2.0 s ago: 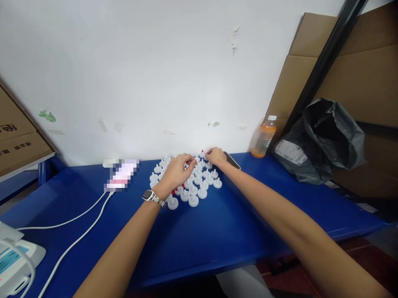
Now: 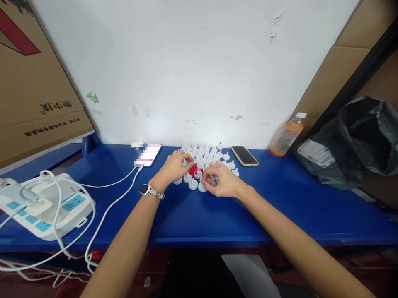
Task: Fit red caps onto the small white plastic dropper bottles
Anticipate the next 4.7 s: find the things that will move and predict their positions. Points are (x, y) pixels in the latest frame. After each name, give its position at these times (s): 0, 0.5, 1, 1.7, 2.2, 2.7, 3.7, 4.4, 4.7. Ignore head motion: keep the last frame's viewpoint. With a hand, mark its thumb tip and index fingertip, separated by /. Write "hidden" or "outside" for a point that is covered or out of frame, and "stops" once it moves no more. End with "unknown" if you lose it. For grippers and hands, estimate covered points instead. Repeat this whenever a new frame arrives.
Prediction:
white plastic dropper tip: (220, 147) (220, 147) (219, 145) (207, 158) (202, 157) (221, 154) (202, 145) hidden hidden
left hand: (193, 162)/(193, 165) (202, 160)/(200, 163) (213, 145)/(206, 156) (204, 157)/(202, 163) (195, 148)/(195, 160) (195, 161)/(194, 163) (199, 168)/(199, 169) (199, 166)/(198, 168) (197, 160)/(197, 162)
right hand: (205, 182)/(206, 185) (216, 158)/(215, 158) (220, 143)/(220, 144) (206, 161)/(204, 158) (208, 156)/(203, 158) (217, 154)/(217, 152) (204, 143)/(202, 145) (199, 140)/(198, 139) (198, 158)/(196, 160)

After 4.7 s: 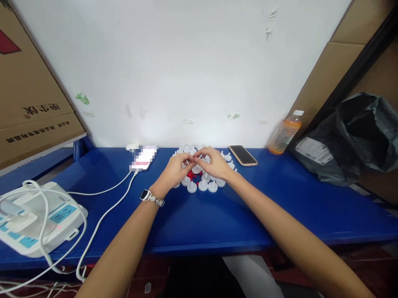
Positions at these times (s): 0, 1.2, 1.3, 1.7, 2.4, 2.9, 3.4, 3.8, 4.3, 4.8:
white plastic dropper tip: hidden hidden hidden (183, 183) (180, 187) (182, 183) (181, 185) (175, 186) stops
left hand: (196, 162)/(195, 164) (193, 183)/(190, 184) (192, 182)/(188, 184) (181, 181)/(171, 174) (187, 188)/(178, 181) (188, 183)/(183, 177) (185, 184)/(181, 183) (178, 187)/(176, 184) (179, 192)/(177, 182) (180, 193)/(177, 184)
right hand: (196, 160)/(194, 162) (204, 189)/(202, 192) (203, 190)/(202, 194) (200, 183)/(196, 180) (194, 191)/(193, 184) (198, 177)/(196, 175) (195, 173)/(194, 169) (183, 180)/(183, 176) (185, 178)/(187, 177) (183, 176)/(184, 178)

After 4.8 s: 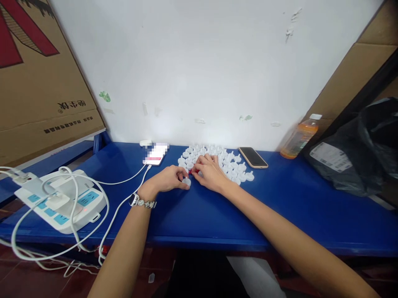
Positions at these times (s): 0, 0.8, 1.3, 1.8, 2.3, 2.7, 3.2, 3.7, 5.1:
white plastic dropper tip: (187, 181) (199, 166) (206, 167) (205, 167) (205, 166) (195, 166) (192, 163) (190, 167) (199, 170)
left hand: (191, 189)/(188, 181) (205, 167)/(205, 172) (209, 168)/(208, 170) (210, 168)/(209, 168) (210, 167)/(209, 166) (203, 168)/(202, 165) (199, 163)/(199, 163) (190, 157)/(193, 164) (208, 171)/(205, 158)
right hand: (194, 172)/(195, 175) (207, 164)/(207, 161) (210, 160)/(209, 163) (210, 159)/(207, 158) (211, 159)/(213, 164) (212, 178)/(213, 177) (210, 177)/(210, 175) (196, 176)/(198, 177) (201, 160)/(205, 165)

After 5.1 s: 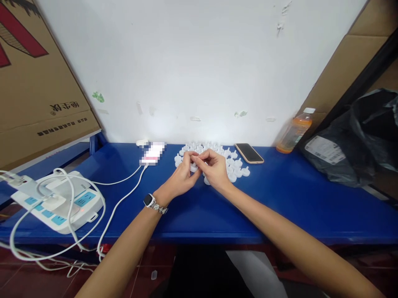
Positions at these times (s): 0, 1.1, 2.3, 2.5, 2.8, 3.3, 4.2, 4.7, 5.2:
white plastic dropper tip: (193, 167) (193, 154) (184, 143) stops
white plastic dropper tip: hidden hidden (177, 147) (183, 155) (191, 165) (183, 164) (191, 165) (192, 165) (188, 144)
small red cap: hidden hidden hidden hidden hidden hidden (195, 162) (193, 150) (191, 140)
left hand: (202, 168)/(199, 156) (183, 152)/(181, 152) (180, 150)/(181, 144) (190, 160)/(190, 150) (196, 169)/(195, 168) (188, 167)/(187, 167) (196, 168)/(194, 169) (197, 168)/(194, 170) (185, 161)/(184, 152)
right hand: (194, 157)/(199, 162) (197, 151)/(197, 152) (185, 139)/(186, 140) (191, 146)/(192, 150) (193, 155)/(194, 161) (193, 169)/(194, 168) (194, 158)/(200, 160) (193, 155)/(197, 161) (191, 141)/(194, 143)

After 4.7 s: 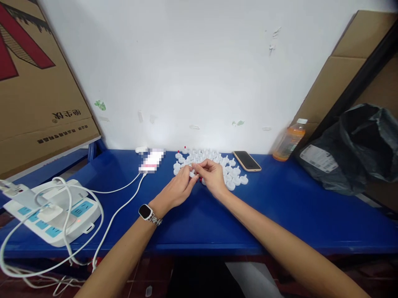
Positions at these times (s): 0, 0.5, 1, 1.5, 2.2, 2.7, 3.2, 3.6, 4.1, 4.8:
white plastic dropper tip: (193, 174) (189, 153) (185, 154) stops
white plastic dropper tip: hidden hidden hidden (173, 169) (185, 174) (190, 174) (193, 175) (195, 175) (194, 176) (180, 155)
small red cap: (193, 158) (191, 149) hidden hidden (185, 151) stops
small red cap: hidden hidden hidden hidden hidden hidden (197, 170) (199, 171) (197, 172) (184, 147)
left hand: (197, 176)/(194, 178) (186, 169)/(184, 160) (179, 168)/(181, 166) (180, 169)/(180, 166) (192, 174)/(193, 170) (193, 176)/(192, 175) (196, 178)/(197, 173) (200, 178)/(201, 171) (200, 178)/(201, 169) (173, 163)/(174, 157)
right hand: (193, 164)/(198, 170) (191, 150)/(195, 151) (187, 150)/(184, 150) (182, 151)/(182, 150) (193, 167)/(193, 170) (196, 179)/(197, 180) (198, 166)/(200, 168) (198, 164)/(202, 166) (198, 167)/(198, 169) (184, 150)/(185, 152)

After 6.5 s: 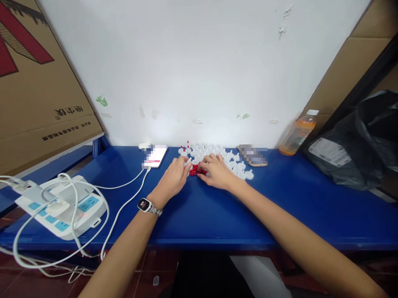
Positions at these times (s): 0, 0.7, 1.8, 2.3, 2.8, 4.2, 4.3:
white plastic dropper tip: (188, 165) (193, 168) (194, 165) (191, 151) (186, 155) (189, 155) (189, 155)
small red cap: hidden (197, 164) (195, 160) (190, 144) (186, 149) (189, 151) (189, 151)
left hand: (190, 165)/(190, 164) (198, 171)/(198, 165) (199, 170)/(199, 158) (183, 161)/(180, 155) (186, 163)/(184, 159) (197, 169)/(195, 165) (197, 169)/(195, 165)
right hand: (199, 174)/(201, 173) (199, 160)/(201, 162) (195, 158)/(200, 163) (191, 149)/(190, 149) (188, 151)/(187, 153) (201, 166)/(202, 167) (202, 165)/(202, 167)

